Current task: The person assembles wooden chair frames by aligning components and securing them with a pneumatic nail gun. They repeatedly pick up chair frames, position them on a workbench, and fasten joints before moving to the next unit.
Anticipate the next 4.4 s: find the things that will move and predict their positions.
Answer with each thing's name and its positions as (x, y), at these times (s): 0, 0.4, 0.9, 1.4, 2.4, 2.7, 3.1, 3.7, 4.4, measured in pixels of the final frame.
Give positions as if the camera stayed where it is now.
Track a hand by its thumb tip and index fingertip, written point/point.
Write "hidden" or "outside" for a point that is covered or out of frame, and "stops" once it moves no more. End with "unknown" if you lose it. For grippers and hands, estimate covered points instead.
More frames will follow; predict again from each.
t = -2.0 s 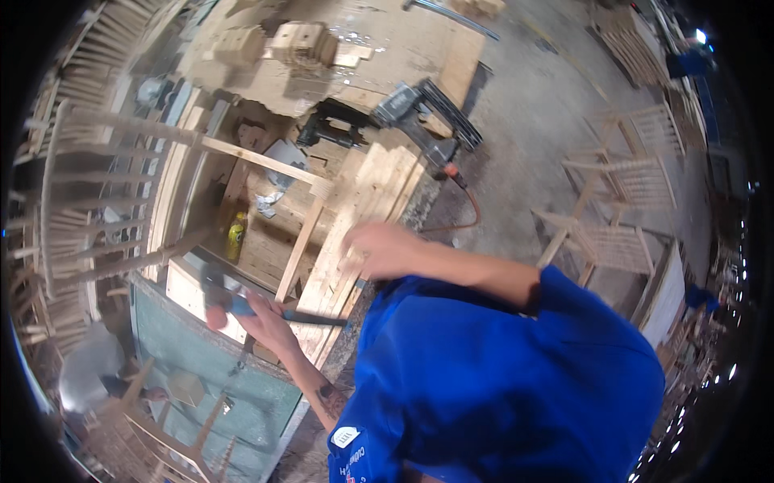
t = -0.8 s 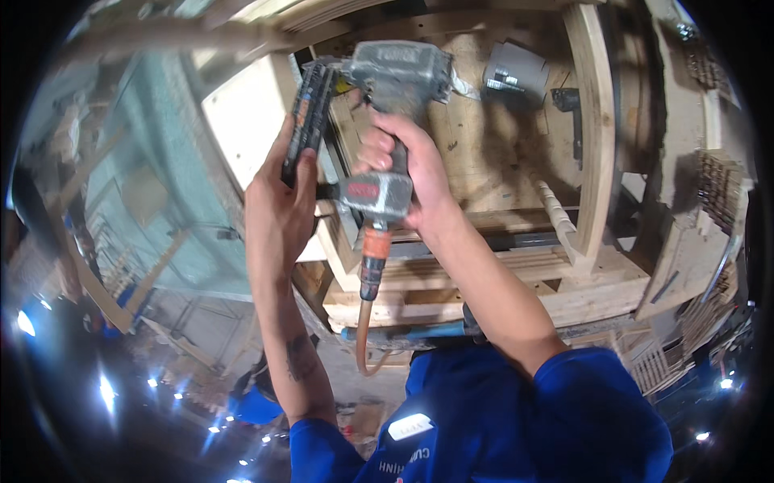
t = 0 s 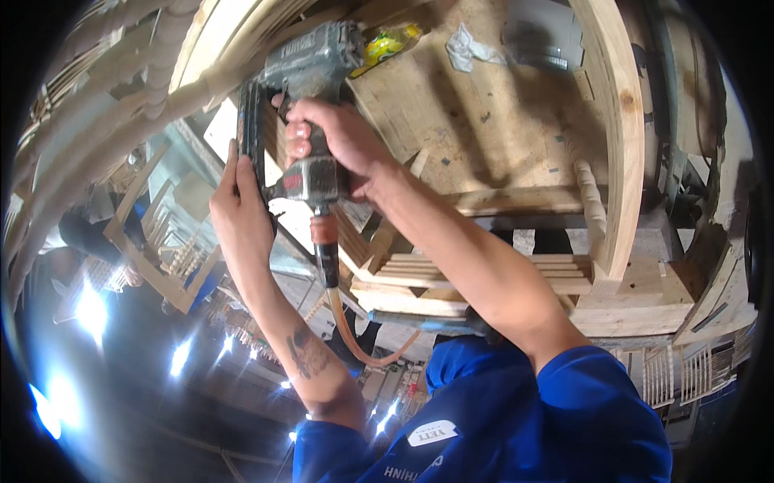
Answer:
grey pneumatic nail gun: (300, 115) (342, 138) (395, 260) (406, 271) (522, 283) (522, 283) (532, 282) (540, 268) (591, 245)
left hand: (244, 158)/(235, 147) (313, 203)/(300, 185) (401, 278)/(417, 270) (399, 299)/(417, 291) (532, 211)/(520, 221) (556, 223)/(524, 222) (554, 242)/(511, 237) (552, 236)/(513, 221) (518, 231)/(490, 129)
right hand: (286, 111)/(298, 118) (305, 122)/(325, 144) (385, 235)/(400, 235) (389, 261)/(398, 262) (559, 280)/(540, 280) (558, 284)/(546, 286) (559, 282)/(543, 283) (566, 271)/(549, 272) (527, 74)/(507, 95)

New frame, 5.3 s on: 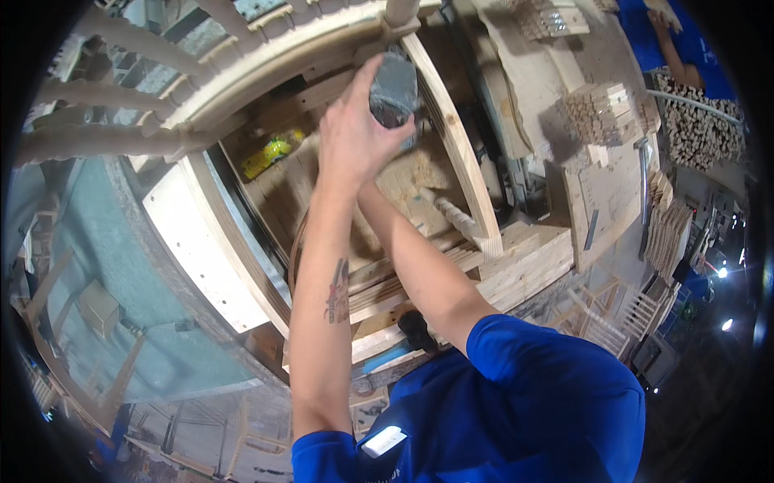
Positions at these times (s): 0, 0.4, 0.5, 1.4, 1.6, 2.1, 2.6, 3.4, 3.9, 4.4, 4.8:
grey pneumatic nail gun: (389, 97) (376, 107) (390, 89) (634, 259) (656, 218) (520, 188) (494, 190) (496, 196) (476, 201) (461, 197) (469, 212)
wooden corner block: hidden hidden hidden (603, 86) (486, 141) (465, 225) (466, 222) (471, 221) (475, 223) (476, 212) (478, 222)
left hand: (406, 122)/(381, 60) (400, 129)/(370, 65) (418, 117)/(381, 53) (603, 116)/(600, 104) (493, 141)/(475, 128) (476, 228)/(452, 201) (475, 231)/(461, 207) (477, 230)/(469, 202) (477, 239)/(459, 218) (479, 236)/(460, 215) (475, 241)/(458, 220)
right hand: (352, 117)/(348, 119) (350, 118)/(345, 118) (361, 108)/(353, 107) (628, 265)/(628, 260) (653, 240)/(651, 230) (546, 209)/(507, 171) (485, 201)/(470, 175) (456, 186)/(467, 181) (470, 205)/(475, 199) (452, 197)/(463, 193) (474, 217)/(485, 211)

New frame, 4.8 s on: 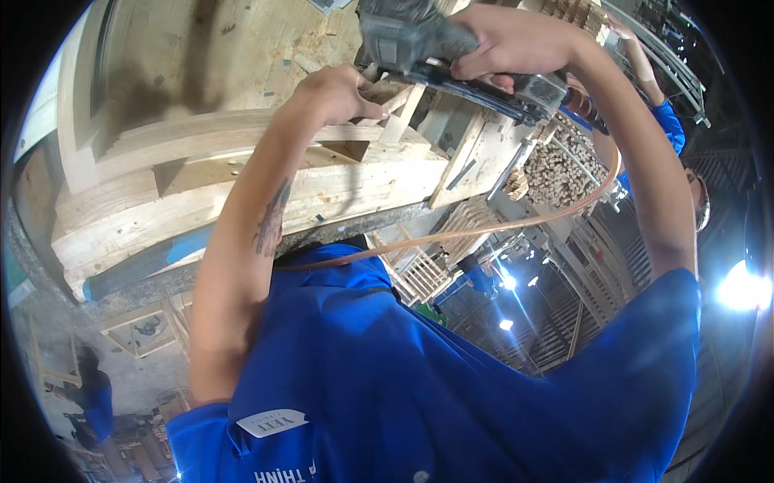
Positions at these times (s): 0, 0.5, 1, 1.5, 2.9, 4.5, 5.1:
grey pneumatic nail gun: (460, 63) (470, 48) (454, 57) (455, 45) (484, 208) (403, 164) (403, 164)
wooden corner block: (387, 97) (386, 91) (384, 96) (388, 99) hidden (370, 95) (370, 95)
wooden corner block: hidden hidden hidden hidden (537, 110) (100, 97) (112, 116)
left hand: (377, 113)/(358, 87) (384, 116)/(359, 88) (381, 119)/(358, 96) (382, 110)/(359, 89) (527, 121)/(533, 92) unknown
right hand: (466, 69)/(479, 73) (469, 57)/(484, 64) (451, 63)/(468, 56) (453, 54)/(469, 43) (480, 229)/(502, 210) (98, 126)/(111, 66) (107, 132)/(105, 87)

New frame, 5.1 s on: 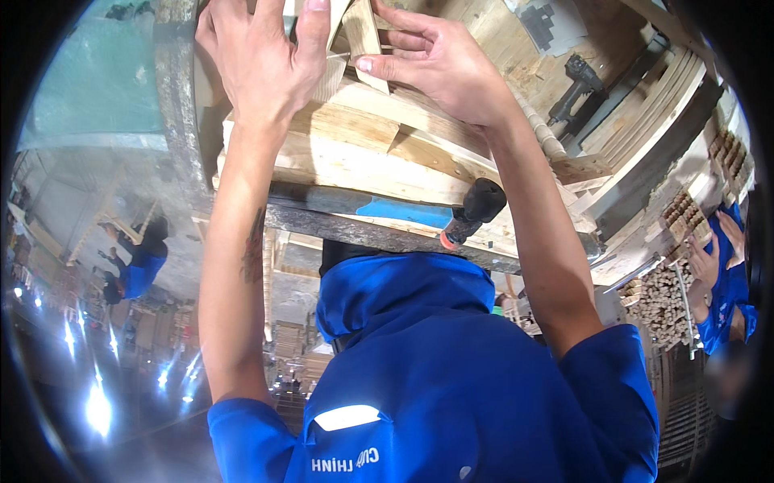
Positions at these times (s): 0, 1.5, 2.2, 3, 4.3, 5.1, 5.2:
grey pneumatic nail gun: (588, 246) (588, 246) (588, 246) (588, 246) (588, 246) (604, 203) (553, 160)
wooden corner block: (365, 46) (379, 58) (377, 44) (361, 49) (339, 52) (363, 55) (364, 58)
left hand: outside outside outside outside (352, 41)/outside (348, 32)/outside (348, 33)/outside
right hand: (362, 58)/(359, 12) (374, 55)/(373, 14) (373, 65)/(391, 22) (361, 63)/(363, 19) (572, 278)/(580, 279) (633, 234)/(620, 224) (607, 166)/(595, 174)

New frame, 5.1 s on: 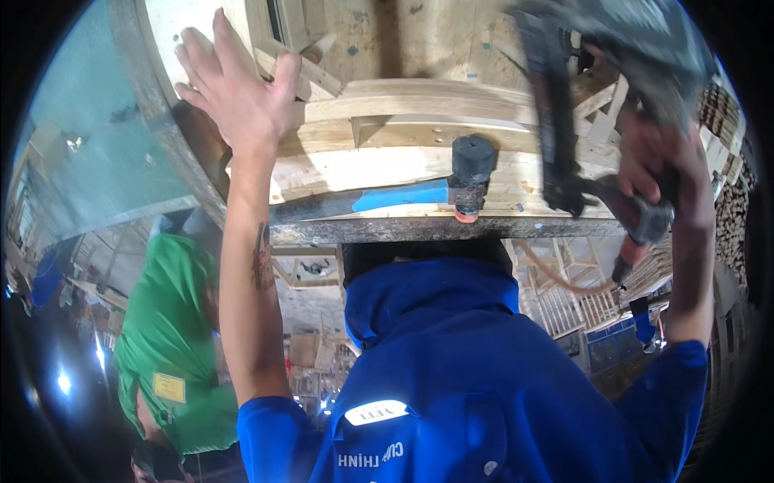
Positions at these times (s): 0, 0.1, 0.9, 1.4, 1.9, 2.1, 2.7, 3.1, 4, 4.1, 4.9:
grey pneumatic nail gun: (605, 103) (518, 77) (469, 96) (463, 75) (411, 46) (533, 114) (611, 193) (613, 207) stops
wooden corner block: (300, 70) (300, 72) (298, 80) (287, 51) stops
left hand: (291, 58)/(221, 17) (290, 58)/(224, 16) (279, 61)/(216, 15) (266, 57)/(211, 23) (258, 56)/(208, 25) (230, 69)/(196, 47) unknown
right hand: (647, 119)/(630, 116) (562, 47)/(555, 64) (468, 48)/(455, 68) (462, 27)/(506, 50) (388, 8)/(395, 28) (567, 166)/(556, 85) (643, 222)/(655, 206) unknown

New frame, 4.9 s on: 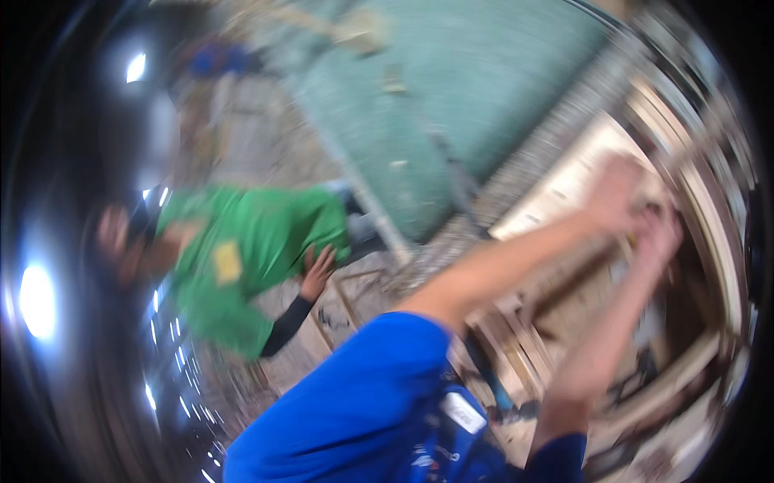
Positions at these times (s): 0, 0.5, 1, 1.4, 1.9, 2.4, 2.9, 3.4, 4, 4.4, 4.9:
grey pneumatic nail gun: outside outside outside (654, 339) (664, 288) (656, 287) (655, 295) (628, 278) outside (526, 473) (522, 477)
wooden corner block: (653, 193) (658, 195) (663, 196) (677, 216) (676, 208) (675, 213) (673, 217) (673, 217) hidden hidden hidden
left hand: (646, 224)/(643, 171) (660, 226)/(664, 192) (659, 205)/(655, 156) (668, 223)/(664, 172) (660, 210)/(664, 171) (665, 219)/(666, 175) (663, 209)/(665, 168) (653, 169)/(650, 159) (698, 293)/(711, 285) unknown
right hand: (666, 193)/(661, 191) outside (526, 482)/outside (668, 359)/(663, 359) (681, 303)/(684, 288) (674, 301)/(679, 280) (669, 310)/(673, 290) (640, 288)/(641, 279) outside (512, 459)/(530, 474) (511, 464)/(528, 479)

